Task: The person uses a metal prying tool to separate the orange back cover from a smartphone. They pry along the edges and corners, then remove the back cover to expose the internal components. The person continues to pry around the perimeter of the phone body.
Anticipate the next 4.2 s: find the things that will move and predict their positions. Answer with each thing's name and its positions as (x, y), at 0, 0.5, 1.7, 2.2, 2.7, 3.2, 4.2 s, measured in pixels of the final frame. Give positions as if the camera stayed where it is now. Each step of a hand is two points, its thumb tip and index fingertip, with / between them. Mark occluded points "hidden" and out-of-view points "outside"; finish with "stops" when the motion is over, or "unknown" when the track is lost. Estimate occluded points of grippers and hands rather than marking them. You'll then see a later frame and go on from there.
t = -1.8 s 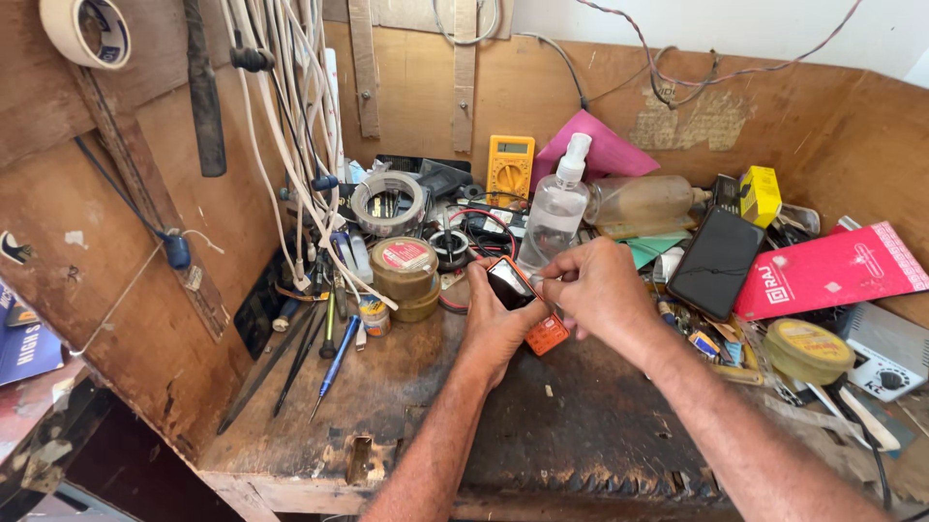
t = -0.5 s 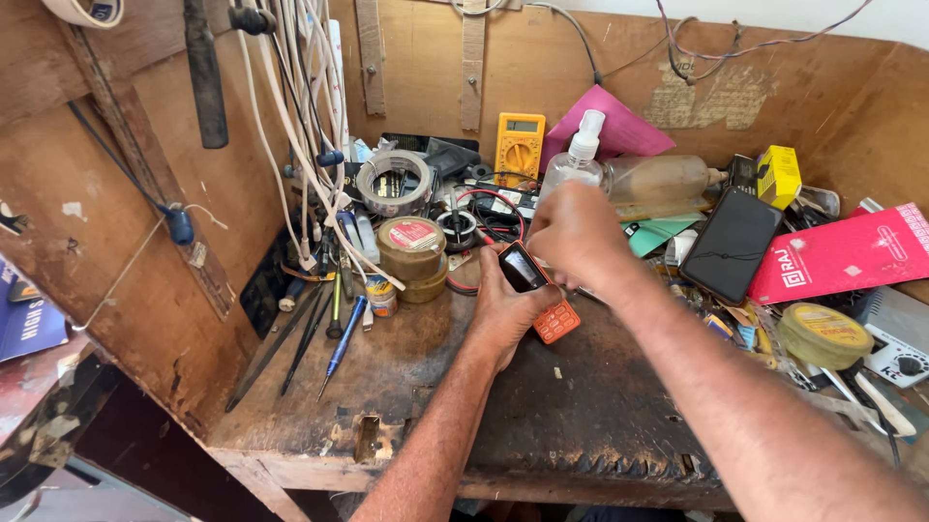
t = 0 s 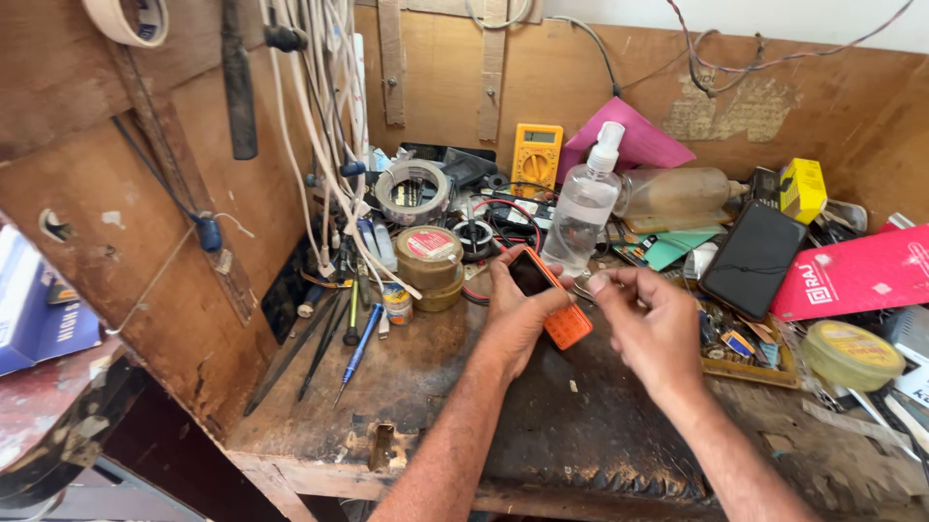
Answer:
orange phone back cover: hidden (569, 289) (587, 298) (594, 295) (636, 300) (658, 308) (640, 282)
flat metal prying tool: (586, 287) (633, 336) (626, 337) (635, 330) (678, 325) (691, 319) (610, 318)
left hand: (566, 294)/(526, 248) (559, 292)/(516, 243) (553, 297)/(512, 248) (535, 281)/(549, 266) (534, 283)/(557, 248) (530, 259)/(566, 247) (519, 257)/(552, 246)
right hand: (598, 286)/(598, 286) (600, 327)/(598, 299) (600, 335)/(598, 297) (612, 322)/(607, 300) (648, 312)/(649, 293) (667, 309)/(679, 301) (592, 328)/(616, 315)

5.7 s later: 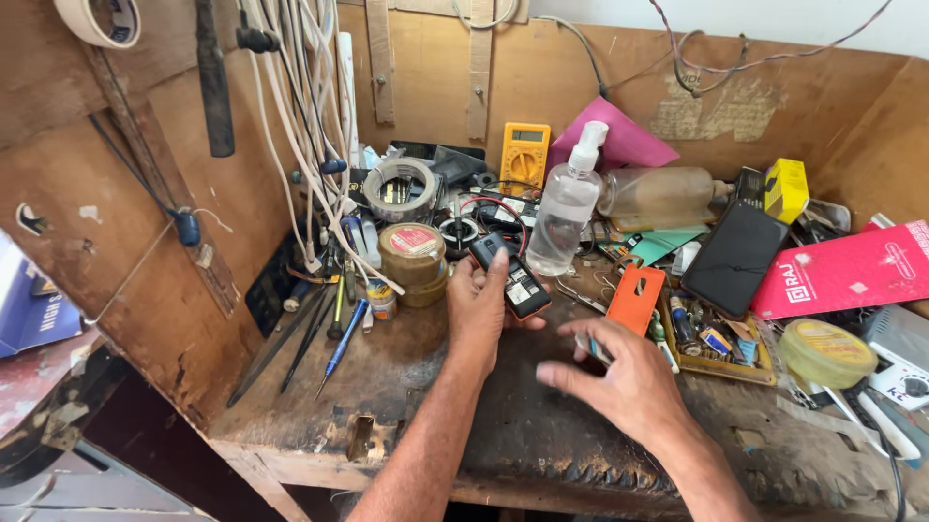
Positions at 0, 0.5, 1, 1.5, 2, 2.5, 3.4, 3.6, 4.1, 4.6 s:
orange and black keypad phone body: (511, 277) (525, 272) stops
flat metal prying tool: (594, 348) (615, 320) (598, 301) (591, 293) (584, 286) (581, 291) (582, 297) (581, 299) (558, 290) (573, 322)
left hand: (501, 253)/(506, 253) (520, 267)/(523, 251) (516, 262)/(528, 250) (516, 263)/(528, 253) (519, 276)/(520, 249) (514, 272)/(523, 254) (518, 276)/(521, 260) (519, 277)/(520, 259) (517, 280)/(517, 259) (522, 280)/(526, 259)
right hand: (546, 377)/(566, 330) (598, 308)/(617, 306) (574, 283)/(587, 288) (609, 267)/(581, 274) (575, 280)/(577, 276) (568, 281)/(573, 277) (564, 286)/(572, 281) (560, 288)/(569, 281) (554, 293)/(557, 281) (561, 295)/(558, 294)

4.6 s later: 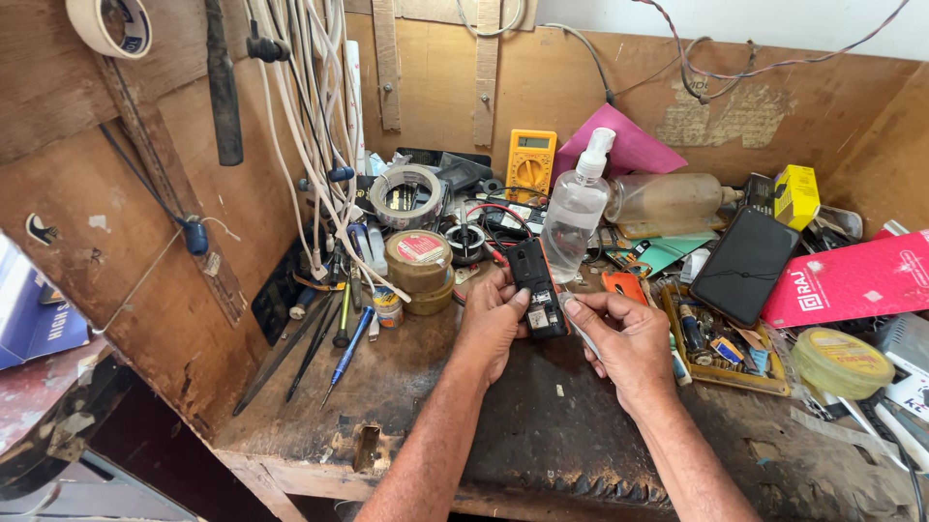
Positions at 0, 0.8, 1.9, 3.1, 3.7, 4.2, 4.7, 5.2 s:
flat metal prying tool: (584, 334) (583, 300) (566, 298) (564, 289) (589, 321) (574, 300) (595, 324) (570, 300)
left hand: (530, 290)/(535, 268) (570, 334)/(530, 251) (565, 327)/(513, 229) (574, 313)/(526, 238) (575, 320)/(532, 241) (571, 308)/(525, 238) (571, 324)/(534, 239) (574, 322)/(533, 240)
right hand: (571, 306)/(568, 305) (580, 303)/(583, 291) (570, 303)/(578, 293) (565, 293)/(575, 289) (567, 287)/(571, 297) (562, 288)/(569, 289) (570, 292)/(574, 301) (567, 288)/(570, 288)

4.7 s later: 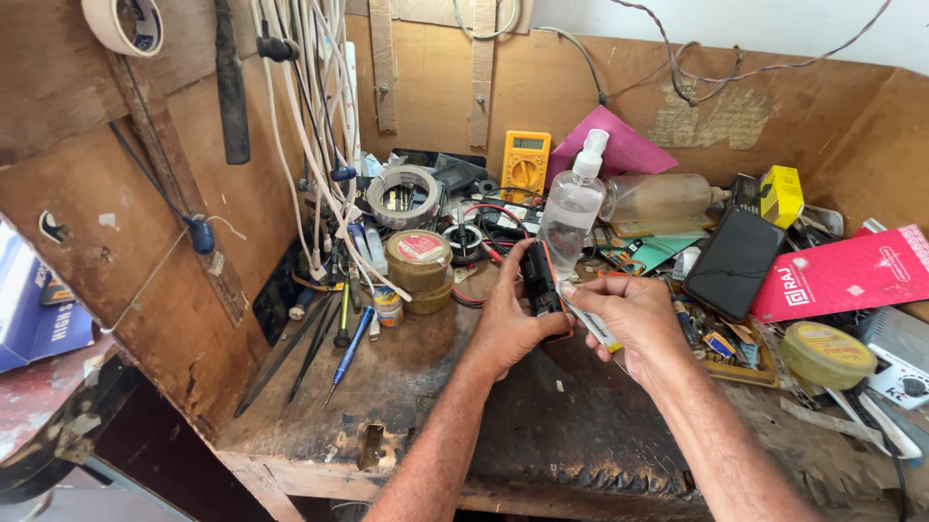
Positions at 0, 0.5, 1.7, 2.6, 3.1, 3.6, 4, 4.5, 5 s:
flat metal prying tool: (592, 322) (568, 298) (564, 293) (561, 285) (580, 312) (589, 310) (564, 282) (556, 270) (574, 295)
right hand: (568, 291)/(572, 299) (565, 286)/(568, 286) (562, 292)/(571, 291) (560, 289)/(571, 290) (558, 282)/(564, 289) (567, 286)/(568, 288) (561, 278)/(566, 281) (557, 267)/(561, 268) (555, 265)/(558, 270)

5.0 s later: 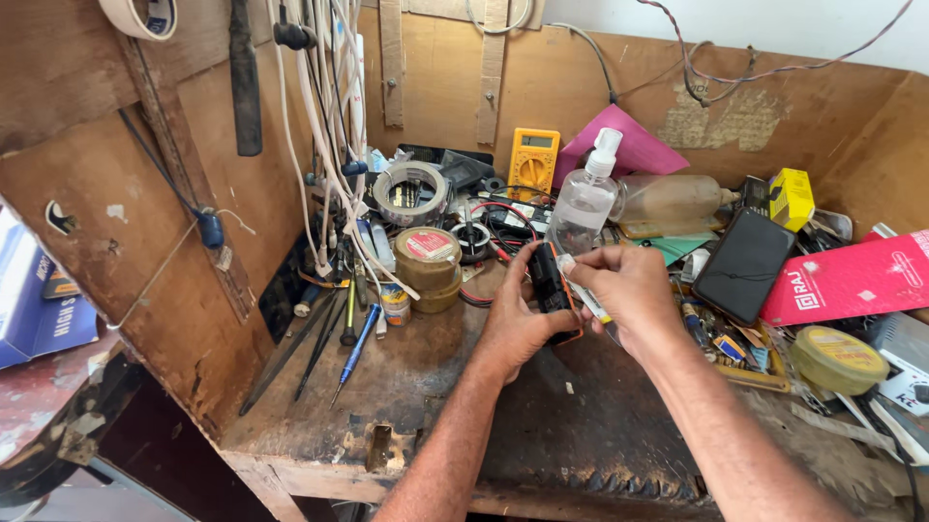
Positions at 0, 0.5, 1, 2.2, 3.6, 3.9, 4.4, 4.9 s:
orange and black keypad phone body: (552, 289) (551, 288) (541, 286) (544, 278) (530, 288) stops
flat metal prying tool: (586, 296) (588, 301) (611, 318) (622, 320) hidden (590, 314) (592, 326) (580, 326)
left hand: (584, 322)/(542, 244) (574, 316)/(533, 239) (555, 288)/(517, 250) (562, 290)/(507, 252) (547, 282)/(520, 251) stops
right hand: (567, 266)/(570, 270) (575, 270)/(577, 272) (566, 316)/(571, 308) (572, 316)/(576, 309) (608, 300)/(588, 299) (578, 313)/(581, 302) (569, 324)/(573, 311) (570, 330)/(570, 320)

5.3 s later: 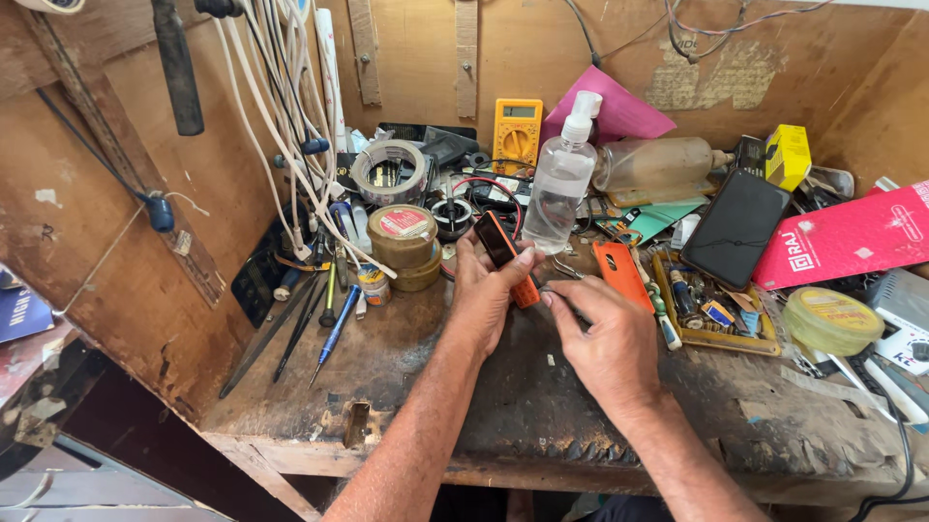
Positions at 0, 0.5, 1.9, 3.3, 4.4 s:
orange and black keypad phone body: (507, 260) (509, 260) (516, 261) (527, 264) (538, 270)
flat metal prying tool: (552, 293) (568, 289) (551, 290) (568, 284) (570, 284)
left hand: (526, 253)/(491, 224) (532, 254)/(492, 221) (542, 261)/(504, 222) (550, 278)/(498, 221) (553, 297)/(518, 222)
right hand: (549, 302)/(556, 290) (560, 285)/(565, 276) (556, 301)/(555, 283) (567, 290)/(567, 283) (569, 290)/(570, 277)

